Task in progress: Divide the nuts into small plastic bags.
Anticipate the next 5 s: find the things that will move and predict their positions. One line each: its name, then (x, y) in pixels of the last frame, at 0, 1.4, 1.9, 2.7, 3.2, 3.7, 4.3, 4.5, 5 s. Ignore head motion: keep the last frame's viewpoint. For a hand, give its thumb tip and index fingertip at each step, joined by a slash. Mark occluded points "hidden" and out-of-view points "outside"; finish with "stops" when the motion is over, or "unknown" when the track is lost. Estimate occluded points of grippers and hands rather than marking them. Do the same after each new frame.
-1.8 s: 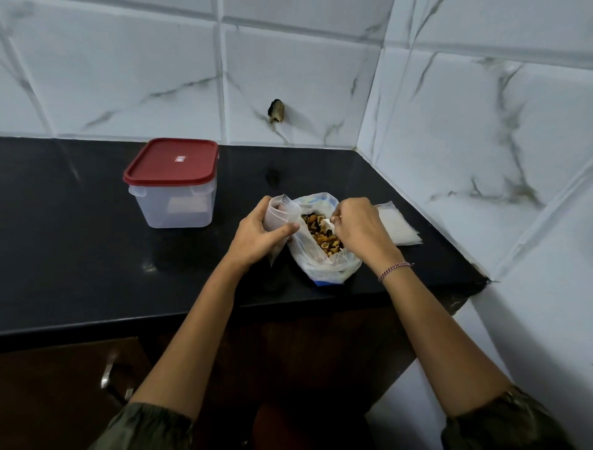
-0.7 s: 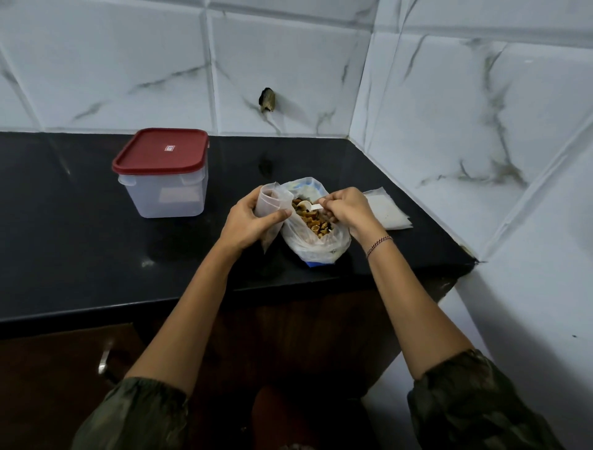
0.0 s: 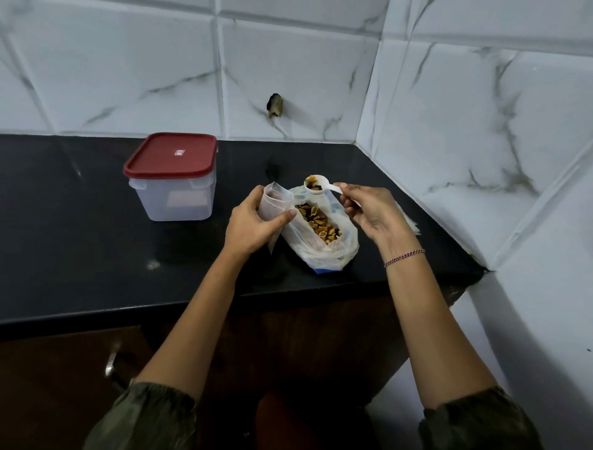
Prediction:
white plastic measuring spoon: (322, 185) (333, 210) (323, 214) (315, 213) (317, 211) (325, 199) (289, 189) (283, 197) (277, 198)
left hand: (296, 212)/(281, 197) (293, 219)/(280, 201) (296, 231)/(291, 200) (302, 234)/(290, 206) (300, 233)/(291, 207) (298, 227)/(284, 202) (291, 211)/(280, 197) (288, 209)/(278, 201) (287, 209)/(276, 198)
right hand: (339, 189)/(333, 189) (340, 201)/(342, 198) (336, 204)/(339, 211) (322, 206)/(327, 211) (330, 205)/(326, 211) (342, 198)/(336, 201) (307, 179)/(301, 184) (292, 192)/(291, 190) (297, 206)/(296, 198)

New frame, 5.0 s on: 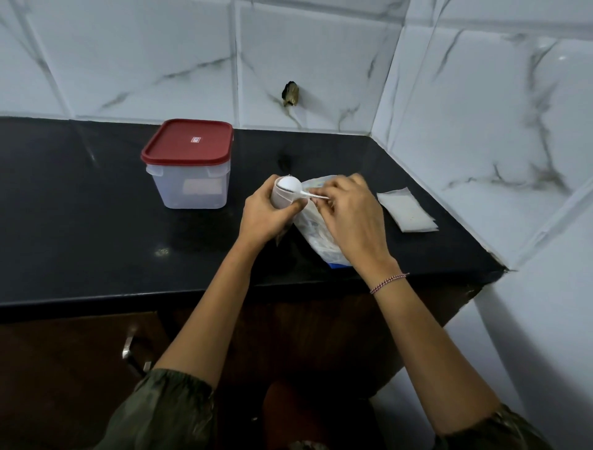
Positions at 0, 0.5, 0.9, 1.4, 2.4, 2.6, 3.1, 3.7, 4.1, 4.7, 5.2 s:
white plastic measuring spoon: (296, 188) (294, 190) (297, 192) (308, 178) (282, 220) (275, 225) (279, 239) stops
small clear zip bag: (286, 199) (285, 199) (287, 199) (288, 198) (258, 192) (255, 190) (256, 189) (273, 178) (278, 176) (276, 177) (271, 179)
left hand: (305, 200)/(294, 188) (304, 199)/(292, 188) (303, 201)/(295, 188) (302, 200)/(295, 184) (270, 196)/(267, 190) (266, 193)/(264, 187) (254, 181)/(265, 166) (265, 147)/(276, 158) (255, 155)/(268, 174) (258, 156)/(261, 165) (265, 159)/(267, 165)
right hand: (316, 197)/(315, 189) (316, 200)/(317, 197) (320, 197)/(317, 193) (325, 190)/(325, 181) (284, 218)/(286, 215) (280, 223)/(284, 219) (293, 205)/(293, 202) (292, 151)/(281, 175) (298, 158)/(286, 174) (282, 162)/(276, 166) (281, 162)/(271, 169)

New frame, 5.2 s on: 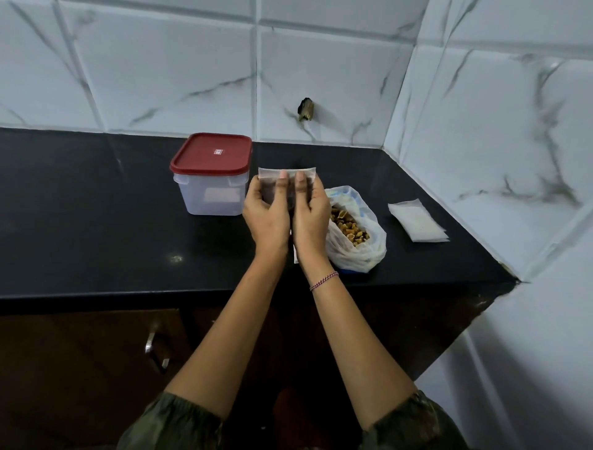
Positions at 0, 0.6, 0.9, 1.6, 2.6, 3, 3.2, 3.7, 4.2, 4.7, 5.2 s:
small clear zip bag: (288, 188) (285, 196) (282, 198) (288, 207) (259, 206) (249, 212) (229, 220) (197, 233) (193, 240) (196, 240) (192, 243)
left hand: (283, 170)/(285, 176) (266, 177)/(276, 186) (254, 179)/(267, 198) (260, 193)/(269, 219) (260, 206)/(251, 215) (240, 211)/(236, 216) (219, 219)/(215, 223) (183, 232)/(178, 232) (176, 228)/(168, 228) (189, 236)/(200, 220) (184, 233)/(195, 224)
right hand: (298, 173)/(288, 179) (303, 184)/(290, 193) (303, 186)/(296, 196) (306, 193)/(302, 215) (273, 214)/(279, 207) (265, 221)/(269, 216) (246, 227)/(256, 216) (211, 240)/(218, 231) (211, 231)/(212, 228) (197, 238)/(200, 221) (192, 226)/(212, 199)

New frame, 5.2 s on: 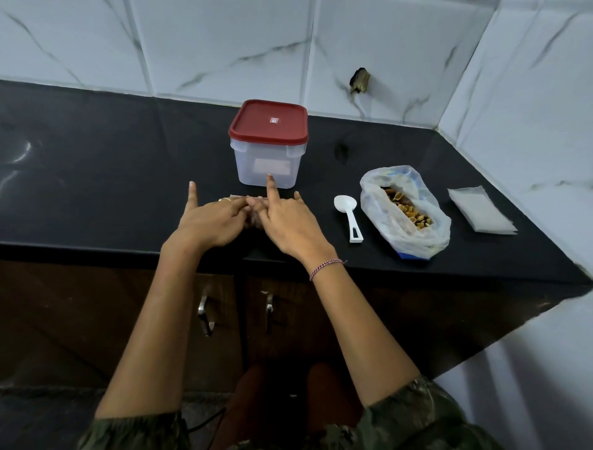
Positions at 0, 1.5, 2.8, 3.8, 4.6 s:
small clear zip bag: hidden (486, 208) (453, 170) (371, 176) (370, 193)
left hand: (242, 201)/(250, 193) (474, 193)/(482, 199) (439, 146)/(444, 148) (376, 156)/(374, 171) (357, 176)/(356, 182)
right hand: (253, 195)/(270, 169) (498, 185)/(493, 177) (466, 183)/(466, 179) (375, 169)/(388, 162) (386, 181)/(392, 180)

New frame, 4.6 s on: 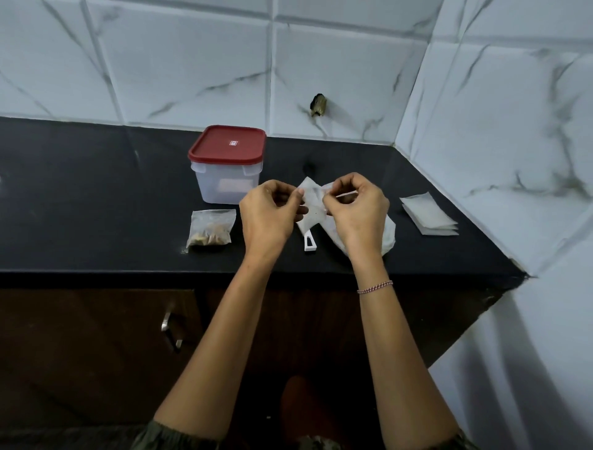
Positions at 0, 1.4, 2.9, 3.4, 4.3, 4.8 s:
white plastic measuring spoon: (309, 238) (309, 238) (367, 206) (367, 210) (366, 219) (371, 200)
small clear zip bag: (312, 203) (296, 200) (317, 217) (322, 222) (330, 222) (328, 222)
left hand: (301, 189)/(299, 195) (327, 209)/(309, 192) (344, 216)/(321, 195) (347, 224)/(329, 200) (350, 239)/(330, 216) (353, 236)/(330, 220)
right hand: (326, 192)/(329, 191) (321, 182)/(313, 179) (382, 196)/(375, 194) (381, 193)/(385, 205) (382, 211)/(375, 208) (383, 192)/(378, 190)

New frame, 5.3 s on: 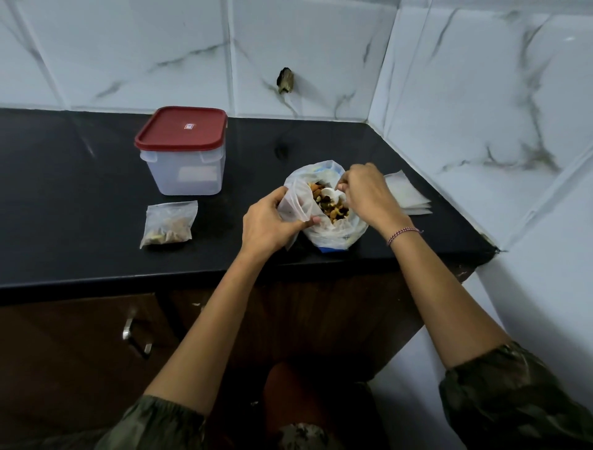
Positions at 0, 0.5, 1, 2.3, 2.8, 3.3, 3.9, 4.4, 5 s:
white plastic measuring spoon: (333, 194) (336, 193) (341, 178) (285, 175) (294, 168) (335, 189) (325, 194) (328, 193) (333, 163)
small clear zip bag: (296, 207) (294, 203) (282, 177) (282, 184) (284, 185) (284, 188) (291, 193) (292, 193) (284, 187)
left hand: (323, 215)/(304, 199) (321, 211)/(298, 191) (305, 182)/(280, 164) (309, 191)/(281, 173) (305, 182)/(280, 169) (303, 181)/(281, 176) (308, 187)/(285, 185) (307, 187)/(287, 182) (299, 194)/(280, 170)
right hand: (345, 184)/(342, 187) (348, 186)/(349, 200) (352, 177)/(353, 183) (303, 181)/(302, 174) (307, 174)/(308, 167) (343, 181)/(343, 181) (334, 184)/(340, 199) (337, 184)/(339, 196) (343, 166)/(344, 170)

